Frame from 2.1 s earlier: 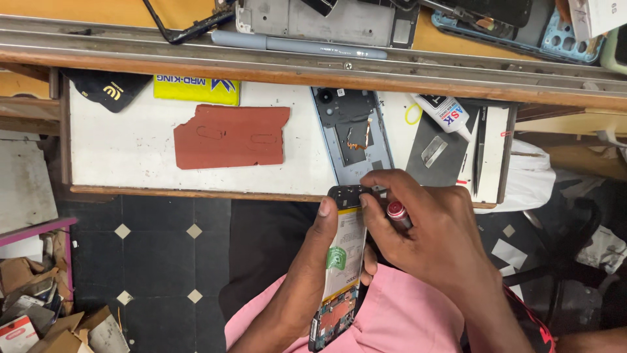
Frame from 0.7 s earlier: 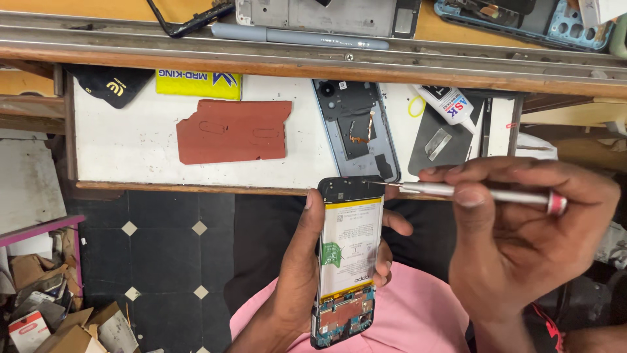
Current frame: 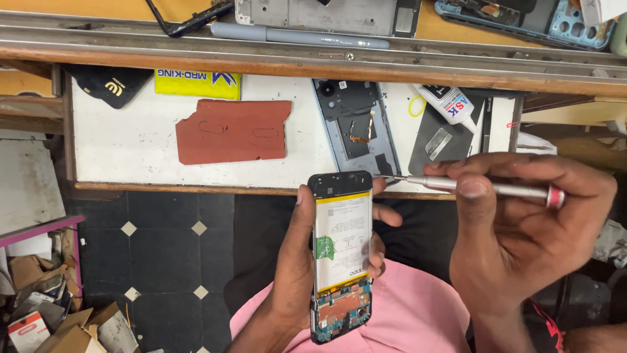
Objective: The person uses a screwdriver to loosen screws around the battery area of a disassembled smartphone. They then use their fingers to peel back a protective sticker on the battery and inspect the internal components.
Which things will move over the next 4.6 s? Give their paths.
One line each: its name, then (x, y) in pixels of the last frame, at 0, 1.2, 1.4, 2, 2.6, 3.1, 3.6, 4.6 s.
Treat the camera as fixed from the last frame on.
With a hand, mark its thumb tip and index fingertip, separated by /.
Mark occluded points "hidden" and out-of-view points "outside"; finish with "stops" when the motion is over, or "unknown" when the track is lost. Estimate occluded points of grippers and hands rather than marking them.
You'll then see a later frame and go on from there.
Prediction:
opened smartphone with exposed battery: (342, 255) (346, 227) (347, 224) (360, 242) (363, 243) (362, 252) (353, 252) (354, 262)
silver screwdriver with red cap: (470, 186) (438, 167) (458, 168) (462, 194) (460, 193) (459, 182) (441, 186) (446, 189)
black plastic speaker cover: (340, 183) (339, 160) (341, 156) (361, 175) (366, 180) (365, 185) (353, 183) (356, 194)
left hand: (295, 188)/(379, 183) (295, 168)/(373, 154) (298, 164)/(374, 153) (315, 180)/(401, 186) (328, 191)/(397, 183) (328, 191)/(397, 190) (314, 194)/(388, 208) (317, 201)/(388, 200)
right hand: (475, 174)/(520, 176) (442, 156)/(469, 143) (463, 156)/(495, 152) (471, 184)/(515, 191) (459, 177)/(512, 180) (455, 174)/(504, 161) (436, 188)/(473, 175) (431, 194)/(481, 163)

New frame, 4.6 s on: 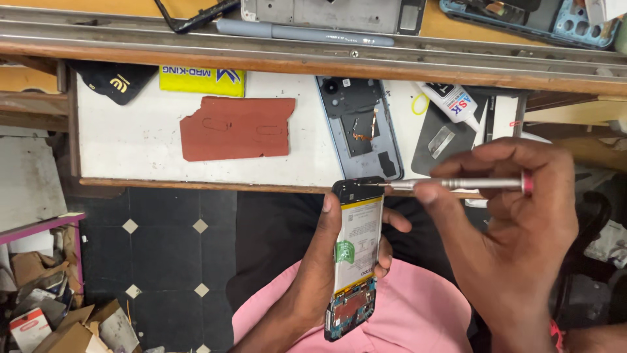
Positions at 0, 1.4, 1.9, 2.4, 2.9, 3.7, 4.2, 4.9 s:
opened smartphone with exposed battery: (356, 256) (352, 252) (354, 258) (352, 261) (353, 260) (342, 237) (346, 225) (362, 242)
silver screwdriver with red cap: (447, 184) (434, 196) (439, 185) (439, 187) (438, 184) (439, 173) (448, 171) (451, 199)
black plastic speaker cover: (359, 189) (351, 182) (354, 188) (353, 191) (355, 190) (331, 172) (338, 160) (362, 178)
left hand: (320, 195)/(389, 196) (313, 189)/(385, 198) (319, 188)/(388, 194) (315, 193)/(386, 192) (319, 192)/(388, 193) (291, 185)/(364, 158) (300, 169)/(371, 153) (323, 185)/(393, 178)
right hand: (432, 189)/(482, 158) (430, 205)/(467, 185) (440, 182)/(481, 148) (437, 186)/(476, 148) (437, 188)/(477, 153) (435, 167)/(475, 150) (440, 165)/(485, 148) (446, 188)/(501, 174)

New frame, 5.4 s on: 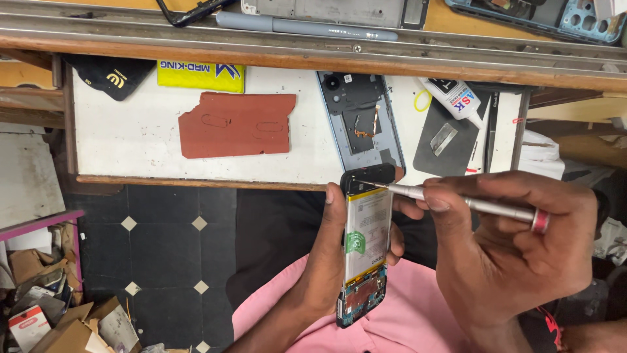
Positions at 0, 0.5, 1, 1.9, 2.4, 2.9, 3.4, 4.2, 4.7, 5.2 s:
opened smartphone with exposed battery: (365, 241) (363, 249) (365, 254) (366, 252) (361, 251) (353, 229) (352, 225) (366, 242) (371, 253) (369, 253)
silver screwdriver with red cap: (456, 200) (440, 203) (449, 190) (454, 187) (459, 190) (444, 173) (476, 182) (444, 213) (448, 198) (448, 195)
black plastic speaker cover: (367, 178) (366, 184) (369, 187) (371, 185) (364, 183) (345, 164) (345, 160) (364, 179) (372, 185) (369, 184)
left hand: (321, 188)/(399, 178) (322, 183)/(408, 221) (322, 183)/(410, 219) (328, 186)/(404, 204) (318, 183)/(396, 191) (296, 177)/(377, 151) (297, 170)/(379, 149) (316, 190)/(395, 178) (328, 190)/(402, 185) (326, 189)/(399, 185)
right hand: (448, 188)/(507, 183) (426, 211)/(463, 194) (440, 187)/(485, 162) (455, 188)/(496, 167) (458, 183)/(509, 166) (437, 169)/(471, 154) (475, 169)/(522, 168) (427, 210)/(475, 192) (439, 200)/(482, 163) (445, 191)/(486, 146)

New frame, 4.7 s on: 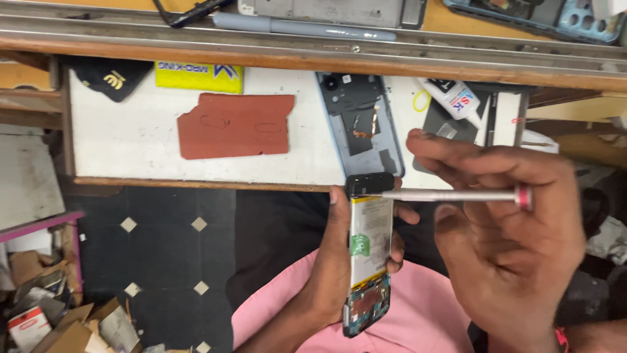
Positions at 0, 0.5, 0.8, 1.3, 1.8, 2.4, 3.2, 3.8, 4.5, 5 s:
opened smartphone with exposed battery: (369, 252) (367, 253) (367, 252) (366, 253) (357, 248) (356, 224) (355, 243) (353, 243) (332, 249) (341, 253)
silver screwdriver with red cap: (446, 196) (446, 194) (447, 192) (446, 194) (463, 189) (446, 170) (483, 200) (523, 214) (468, 160) (482, 184)
small clear plastic pry piece: (447, 130) (447, 130) (447, 130) (447, 130) (447, 130) (447, 130) (447, 130) (447, 130) (441, 138) (437, 164)
black plastic speaker cover: (370, 184) (368, 183) (367, 183) (366, 183) (352, 177) (347, 157) (350, 171) (348, 178) (322, 183) (336, 189)
left hand: (326, 190)/(400, 185) (325, 188)/(398, 184) (325, 187)/(398, 183) (323, 187)/(396, 184) (302, 184)/(383, 175) (301, 169)/(380, 150) (291, 174)/(401, 165) (296, 184)/(395, 167) (273, 192)/(362, 174) (286, 196)/(376, 178)
right hand: (437, 199)/(480, 161) (443, 189)/(484, 145) (447, 188)/(489, 148) (438, 186)/(487, 149) (458, 177)/(507, 156) (439, 164)/(479, 141) (484, 190)/(535, 183) (518, 203)/(562, 186) (433, 153)/(461, 132) (441, 162)/(453, 148)

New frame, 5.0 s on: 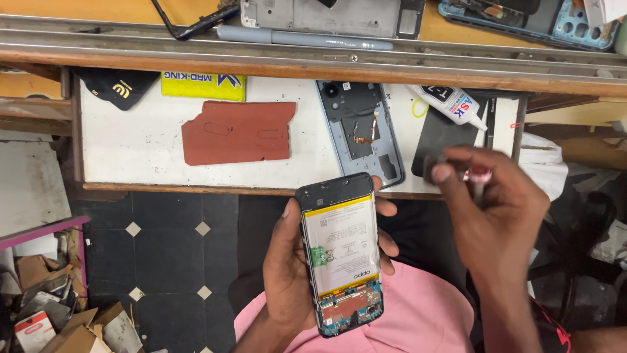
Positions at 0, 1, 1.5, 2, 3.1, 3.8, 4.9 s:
opened smartphone with exposed battery: (340, 254) (360, 269) (357, 283) (361, 273) (360, 269) (364, 262) (365, 263)
silver screwdriver with red cap: (478, 186) (452, 270) (476, 222) (473, 269) (456, 221) (440, 243) (446, 230)
small clear plastic pry piece: (432, 167) (397, 211) (408, 220) (407, 212) (409, 198) hidden hidden
black plastic speaker cover: (335, 191) (354, 224) (352, 220) (358, 221) (355, 210) (358, 224) (369, 240)
left hand: (286, 199)/(374, 181) (300, 261)/(390, 241) (288, 217)/(405, 241) (299, 238)/(400, 241) (305, 214)/(395, 210) (323, 245)/(379, 217) (321, 237)/(382, 218)
right hand: (438, 166)/(449, 152) (402, 217)/(421, 204) (417, 216)/(415, 202) (418, 221)/(430, 205) (406, 221)/(412, 187) (384, 240)/(394, 207) (404, 242)/(415, 244)

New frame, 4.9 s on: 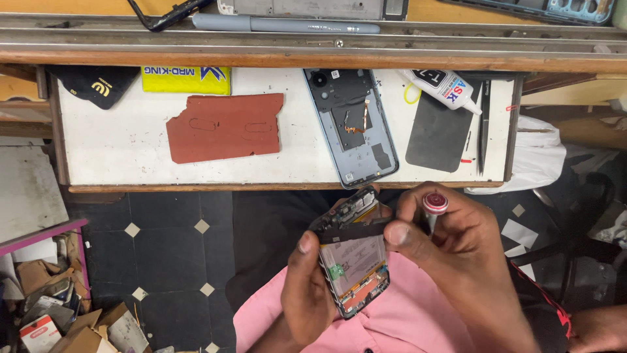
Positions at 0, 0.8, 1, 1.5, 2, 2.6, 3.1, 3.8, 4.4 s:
opened smartphone with exposed battery: (352, 255) (347, 253) (345, 257) (353, 264) (358, 270) (361, 279) (367, 283) (376, 273) (372, 238)
silver screwdriver with red cap: (432, 218) (469, 223) (465, 178) (399, 139) (426, 127) (480, 204) (490, 192) (476, 173) (439, 179)
small clear plastic pry piece: hidden hidden hidden hidden hidden (446, 184) (454, 165) (528, 129) (497, 197)
black plastic speaker cover: (355, 231) (387, 214) (389, 127) (362, 89) stops
left hand: (305, 230)/(369, 208) (296, 211)/(365, 200) (293, 211)/(362, 194) (300, 208)/(372, 194) (304, 206)/(375, 181) (299, 210)/(384, 187) (338, 226)/(395, 209) (353, 220)/(407, 214) (324, 176)/(396, 167)
right hand: (390, 232)/(402, 234) (407, 228)/(415, 215) (421, 154)/(430, 145) (377, 115)/(379, 98) (406, 134)/(404, 111) (462, 180)/(450, 181) (459, 175)/(450, 164) (543, 135)/(530, 168) (498, 186)/(481, 210)

